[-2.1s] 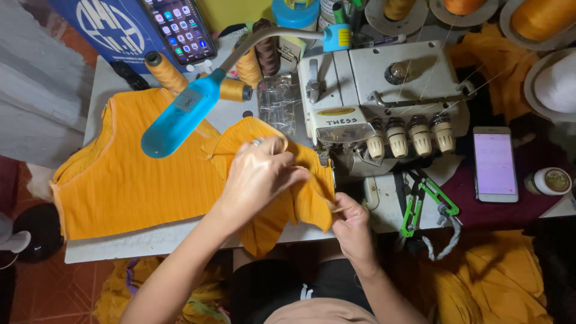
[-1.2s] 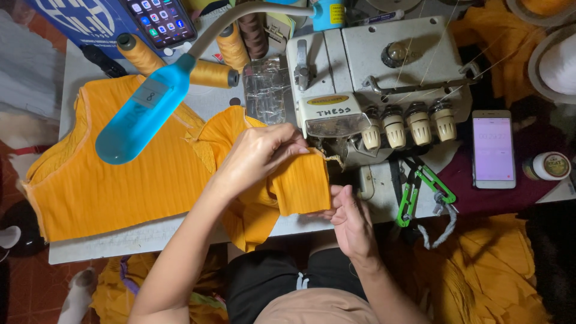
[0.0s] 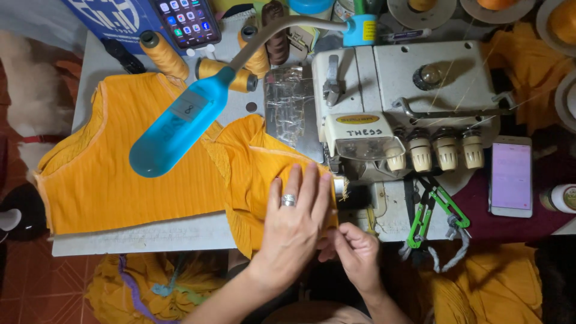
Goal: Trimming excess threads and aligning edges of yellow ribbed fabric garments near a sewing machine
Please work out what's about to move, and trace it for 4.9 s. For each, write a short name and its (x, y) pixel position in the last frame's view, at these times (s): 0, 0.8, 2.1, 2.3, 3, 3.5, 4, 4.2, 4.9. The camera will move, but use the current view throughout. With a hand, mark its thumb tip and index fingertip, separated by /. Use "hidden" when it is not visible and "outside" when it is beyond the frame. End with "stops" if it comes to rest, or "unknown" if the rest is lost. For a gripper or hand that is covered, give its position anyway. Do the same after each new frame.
yellow ribbed garment: (263, 180) (259, 171) (250, 192) (252, 192) (257, 202) (253, 200) (151, 187) (151, 191) (268, 248)
green thread snips: (448, 205) (448, 205) (445, 224) (364, 212) (315, 179) (347, 217) (445, 208) (451, 217) (451, 217)
left hand: (327, 204)/(326, 175) (327, 186)/(308, 167) (230, 140)/(229, 148) (235, 147)/(233, 154) (240, 152)/(238, 168) (224, 138)/(230, 146) (95, 198)/(37, 178) (217, 241)/(235, 218) (279, 165)/(265, 170)
right hand: (331, 231)/(325, 243) (337, 195)/(334, 213) (446, 241)/(450, 213) (373, 230)/(372, 198) (311, 189)/(323, 170) (343, 218)/(347, 206) (439, 209)/(456, 202) (392, 221)/(401, 213) (305, 283)/(298, 278)

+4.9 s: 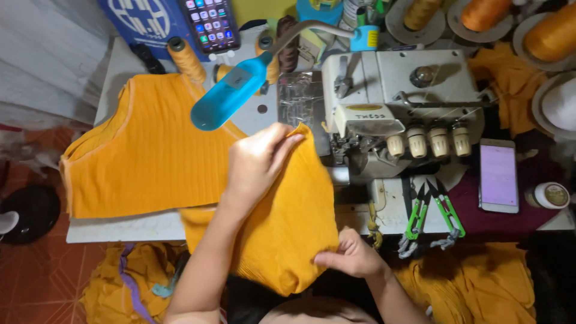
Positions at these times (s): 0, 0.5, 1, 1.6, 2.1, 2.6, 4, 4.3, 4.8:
yellow ribbed garment: (284, 221) (318, 209) (320, 196) (307, 179) (307, 161) (312, 156) (308, 150) (312, 155) (312, 156)
left hand: (297, 142)/(285, 147) (331, 181)/(327, 153) (336, 159)/(330, 130) (322, 112)/(318, 82) (313, 66)/(306, 71) (335, 186)/(327, 169) (331, 189)/(323, 167) (330, 184)/(324, 159) (319, 142)/(318, 116)
right hand: (315, 258)/(308, 254) (332, 248)/(327, 250) (338, 241)/(333, 248) (340, 228)/(352, 246) (346, 198)/(346, 208) (363, 188)/(328, 189) (342, 219)/(342, 210) (339, 231)/(337, 223) (331, 231)/(326, 222)

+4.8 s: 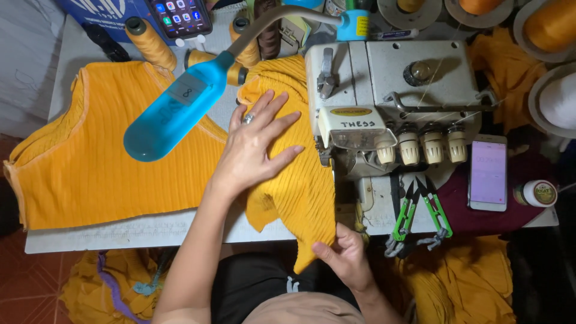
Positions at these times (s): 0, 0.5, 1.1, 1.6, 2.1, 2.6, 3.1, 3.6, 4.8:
yellow ribbed garment: (292, 162) (283, 147) (281, 134) (278, 133) (265, 146) (257, 157) (262, 147) (266, 152) (262, 178)
left hand: (299, 148)/(299, 116) (317, 200)/(310, 176) (311, 166)/(306, 127) (288, 110)/(301, 85) (250, 111)/(241, 110) (315, 197)/(318, 172) (310, 191)/(326, 175) (308, 184)/(313, 159) (260, 189)/(303, 158)
right hand: (313, 243)/(308, 232) (317, 232)/(323, 229) (317, 207)/(318, 192) (306, 193)/(308, 177) (283, 199)/(289, 182) (320, 220)/(323, 215) (328, 198)/(324, 201) (322, 203)/(319, 199) (323, 208)/(316, 203)

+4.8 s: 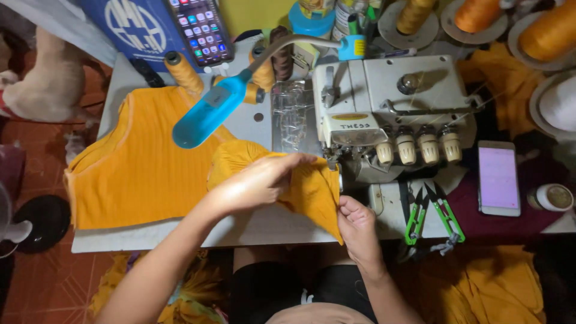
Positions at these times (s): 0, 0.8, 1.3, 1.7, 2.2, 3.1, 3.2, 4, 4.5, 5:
yellow ribbed garment: (275, 180) (280, 180) (278, 179) (279, 179) (277, 180) (274, 175) (273, 173) (263, 156) (248, 151) (244, 177)
green thread snips: (445, 213) (445, 213) (445, 213) (445, 213) (445, 213) (445, 213) (445, 213) (445, 213) (437, 207) (348, 200)
left hand: (272, 187)/(309, 160) (322, 166)/(312, 165) (336, 165)/(311, 176) (334, 164)/(310, 173) (331, 164)/(312, 165) (326, 197)/(332, 167) (335, 197)/(336, 167) (323, 169)/(308, 149) (298, 123)/(293, 104) (256, 150)/(250, 164)
right hand: (331, 209)/(324, 205) (352, 191)/(328, 193) (352, 199)/(331, 199) (350, 198)/(331, 200) (326, 209)/(323, 206) (335, 220)/(332, 240) (339, 219)/(335, 238) (339, 180)/(336, 204) (433, 217)/(447, 204) (340, 209)/(353, 187)

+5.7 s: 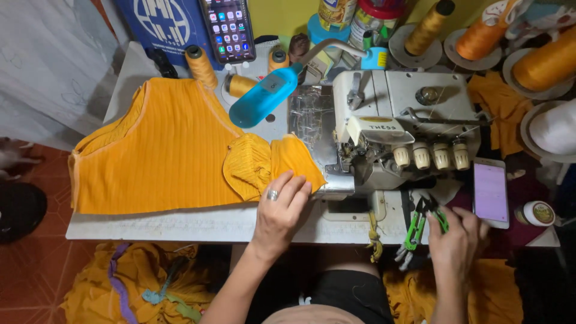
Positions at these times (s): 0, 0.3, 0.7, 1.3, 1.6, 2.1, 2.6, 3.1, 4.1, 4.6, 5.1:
yellow ribbed garment: (272, 167) (287, 203) (253, 254) (296, 272) (287, 252) (263, 269) (265, 288) (218, 291) (177, 153) (179, 148) (179, 148)
left hand: (304, 190)/(307, 183) (336, 241)/(339, 238) (293, 270)/(292, 265) (260, 321)/(258, 317) (180, 297)/(200, 269) (164, 294)/(174, 268) (183, 300)/(200, 285) (64, 310)/(68, 299) (96, 203)/(112, 180) unknown
right hand: (429, 217)/(445, 208) (356, 244)/(372, 217) outside/(293, 264) (395, 202)/(392, 195) (392, 226)/(377, 204) (351, 264)/(338, 249) (338, 285)/(316, 254) (364, 273)/(343, 249) (292, 227)/(276, 213) (491, 319)/(489, 311) (445, 280)/(450, 286)

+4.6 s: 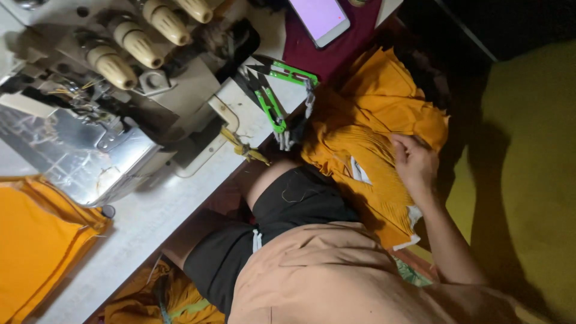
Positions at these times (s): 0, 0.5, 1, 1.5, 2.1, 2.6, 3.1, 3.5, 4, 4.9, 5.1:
yellow ribbed garment: (369, 171) (370, 174) (307, 191) (202, 289) (129, 220) (175, 200) (169, 184) (129, 171) (105, 164) (92, 186) (91, 180)
right hand: (390, 147)/(386, 143) (344, 146)/(350, 147) (285, 192)/(293, 183) (230, 253)/(242, 249) (236, 235)/(228, 230) (273, 224)/(276, 228) (263, 226)/(278, 220) (226, 215)/(248, 215) (189, 183)/(180, 189) (212, 195)/(203, 185) (207, 194)/(199, 181)

